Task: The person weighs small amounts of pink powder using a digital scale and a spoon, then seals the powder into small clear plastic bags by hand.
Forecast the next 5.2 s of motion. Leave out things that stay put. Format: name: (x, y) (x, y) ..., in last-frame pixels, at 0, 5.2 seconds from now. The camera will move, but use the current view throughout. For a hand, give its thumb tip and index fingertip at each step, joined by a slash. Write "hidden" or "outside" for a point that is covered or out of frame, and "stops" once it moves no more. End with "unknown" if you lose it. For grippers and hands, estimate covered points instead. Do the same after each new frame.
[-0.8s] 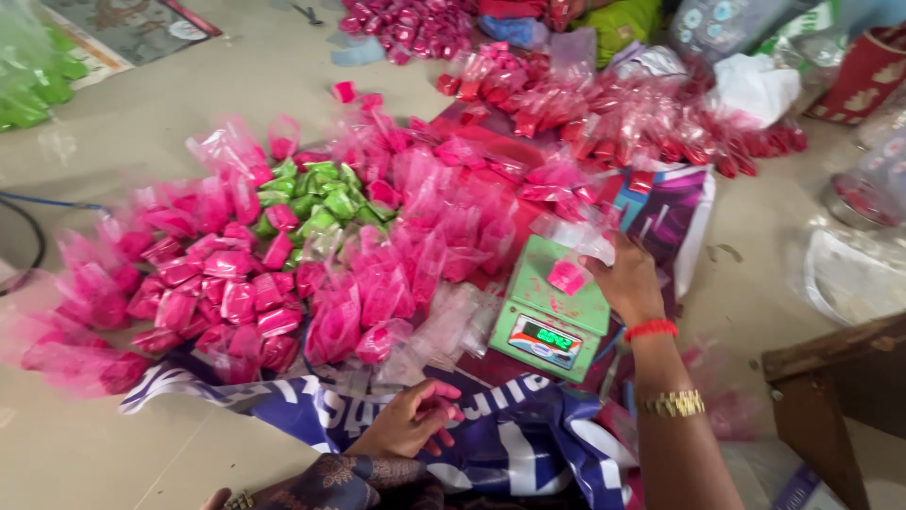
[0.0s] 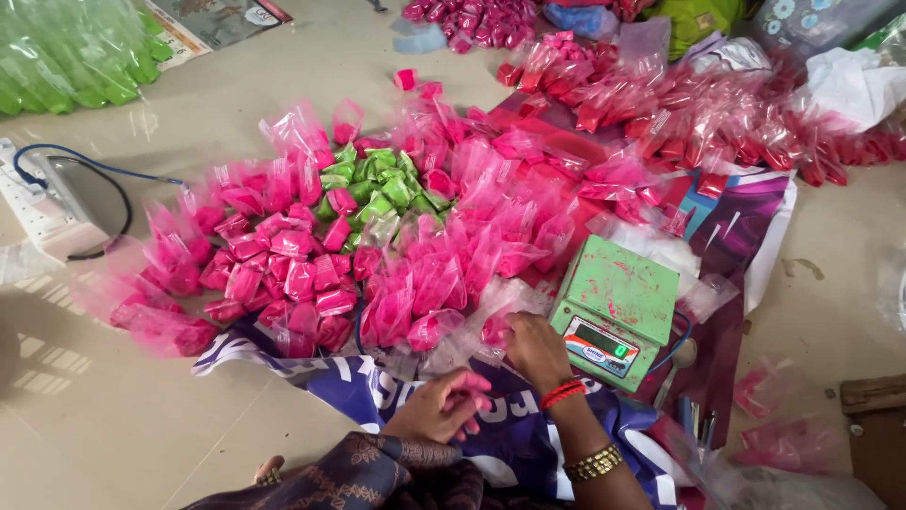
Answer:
right hand: (505, 335)/(506, 331) (628, 221)/(641, 204)

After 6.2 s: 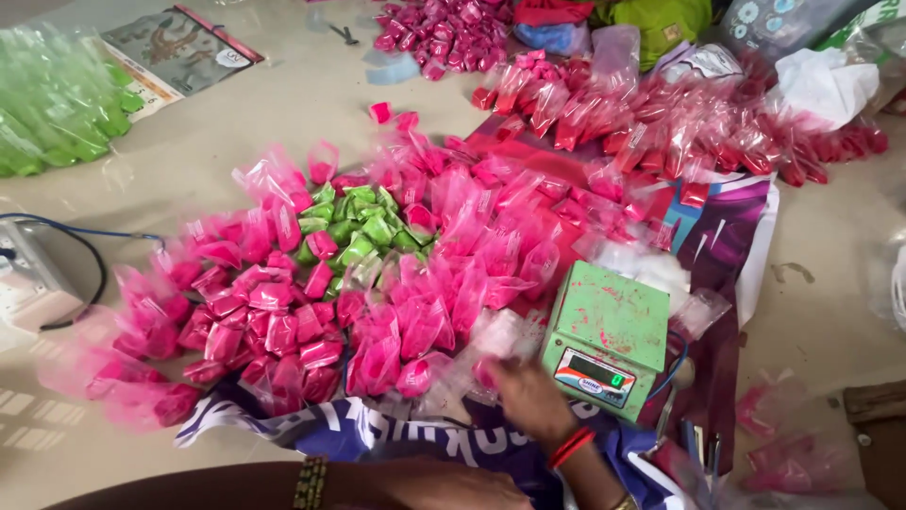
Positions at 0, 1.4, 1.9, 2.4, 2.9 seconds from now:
small clear bag of pink powder: (490, 368) (502, 391) (542, 360) (615, 300) (614, 293)
right hand: (513, 373)/(500, 350) (503, 396)/(506, 382) (562, 341)/(559, 340) (630, 293)/(633, 284) (693, 422)/(700, 412)

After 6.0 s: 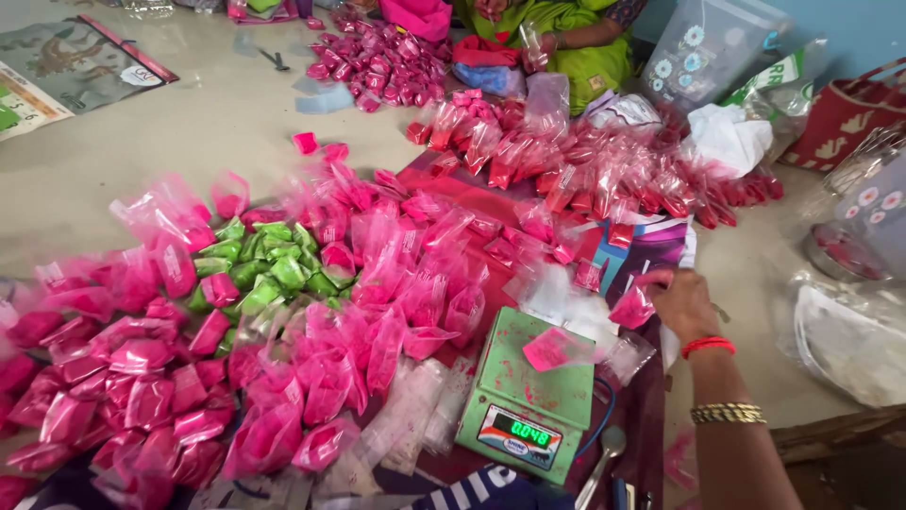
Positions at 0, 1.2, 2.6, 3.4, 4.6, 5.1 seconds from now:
small clear bag of pink powder: (636, 303) (430, 493) (404, 486) (392, 476) (412, 475) (412, 475)
metal spoon: (600, 465) (600, 465) (600, 465) (600, 465) (605, 472) (702, 425)
left hand: (364, 507)/(377, 488) (392, 412)/(441, 456) (365, 451)/(379, 446) (377, 456)/(390, 443) (430, 411)/(438, 398) (553, 357)/(565, 333)
right hand: (647, 288)/(640, 279) outside/(470, 473) (420, 508)/(409, 457) outside/(394, 463) (602, 497)/(618, 498) (745, 495)/(743, 475)

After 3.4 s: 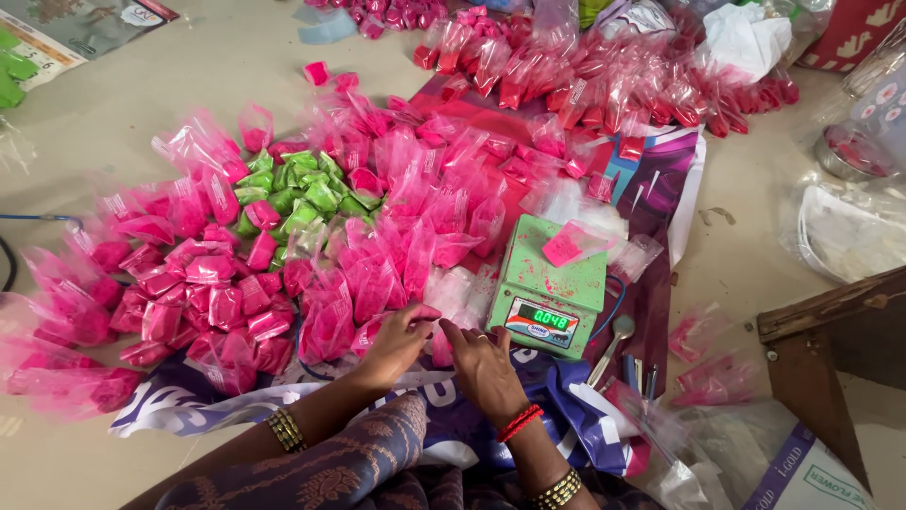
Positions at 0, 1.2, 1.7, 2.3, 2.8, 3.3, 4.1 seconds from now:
metal spoon: (610, 350) (612, 344) (695, 267) (606, 243) (606, 244) (603, 241) (607, 251)
left hand: (428, 324)/(437, 317) (471, 284)/(475, 275) (570, 240)/(580, 220) (559, 249)/(563, 242) (546, 254)/(551, 240) (560, 253)/(564, 253) (554, 258)/(560, 248)
right hand: (462, 358)/(447, 320) (611, 360)/(624, 362) (726, 306)/(726, 296) (638, 250)/(633, 236) (631, 242)/(626, 233) (633, 244)/(627, 235) (646, 260)/(642, 258)

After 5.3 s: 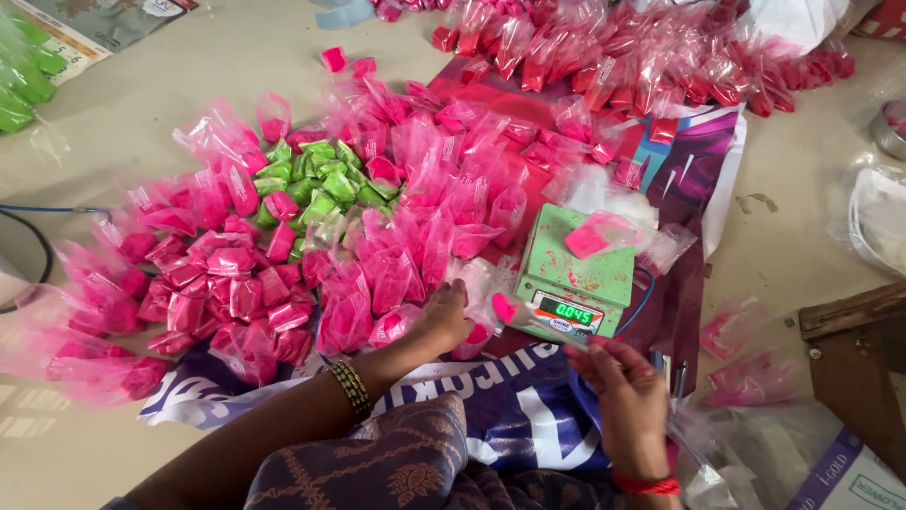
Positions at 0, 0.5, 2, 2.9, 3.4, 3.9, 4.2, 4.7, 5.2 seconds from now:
metal spoon: (542, 324) (527, 339) (656, 297) (621, 223) (616, 223) (636, 226) (623, 229) (643, 232) (653, 240)
left hand: (474, 321)/(464, 298) (469, 317)/(464, 302) (484, 297)/(481, 285) (577, 259)/(580, 238) (570, 262)/(579, 242) (566, 263)/(576, 239) (568, 263)/(577, 239) (565, 263)/(573, 235) (559, 261)/(557, 231)
right hand: (598, 348)/(590, 342) (572, 351)/(563, 345) (704, 331)/(701, 318) (651, 215)/(649, 205) (646, 216)/(643, 209) (676, 225)/(674, 218) (652, 226)/(650, 217) (684, 236)/(679, 232) (697, 251)/(693, 246)

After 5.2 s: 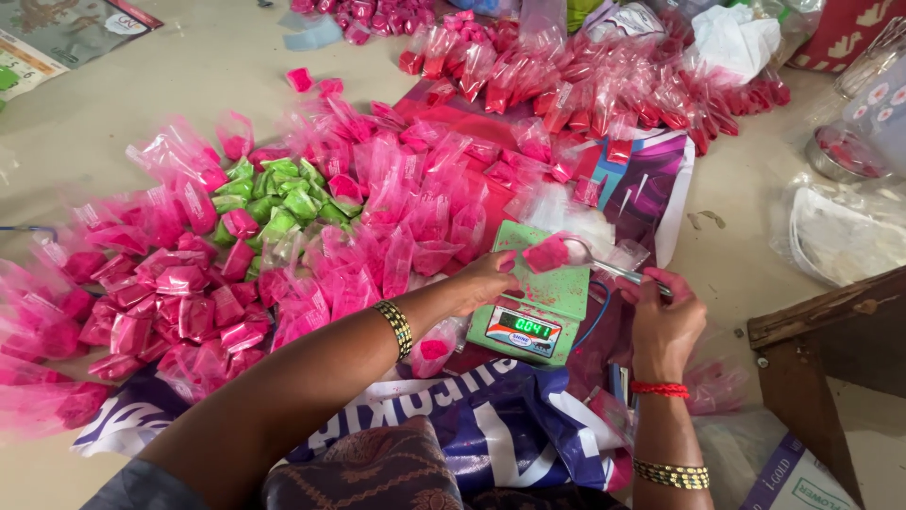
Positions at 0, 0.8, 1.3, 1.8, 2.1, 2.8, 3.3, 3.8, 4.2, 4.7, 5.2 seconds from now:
small clear bag of pink powder: (551, 254) (551, 254) (551, 254) (551, 254) (551, 254) (551, 254) (551, 254) (540, 245) stops
metal spoon: (606, 266) (618, 281) (544, 318) (475, 345) (466, 341) (598, 291) (582, 240) (572, 243) (582, 246) (609, 261) (495, 325)
left hand: (520, 286)/(519, 256) (487, 290)/(492, 270) (424, 316)/(425, 302) (420, 336)/(413, 317) (419, 338)/(413, 318) (434, 326)/(429, 307) (494, 295)/(495, 272) (515, 276)/(513, 254) (517, 280)/(518, 253) (491, 281)/(497, 256) (427, 319)/(426, 306)
right hand: (646, 277)/(642, 272) (661, 297)/(657, 296) (599, 340)/(593, 333) (518, 349)/(512, 345) (495, 352)/(493, 344) (644, 323)/(640, 312) (608, 247)/(605, 231) (602, 243)/(599, 231) (613, 248)/(612, 241) (664, 282)/(661, 279) (557, 340)/(551, 336)

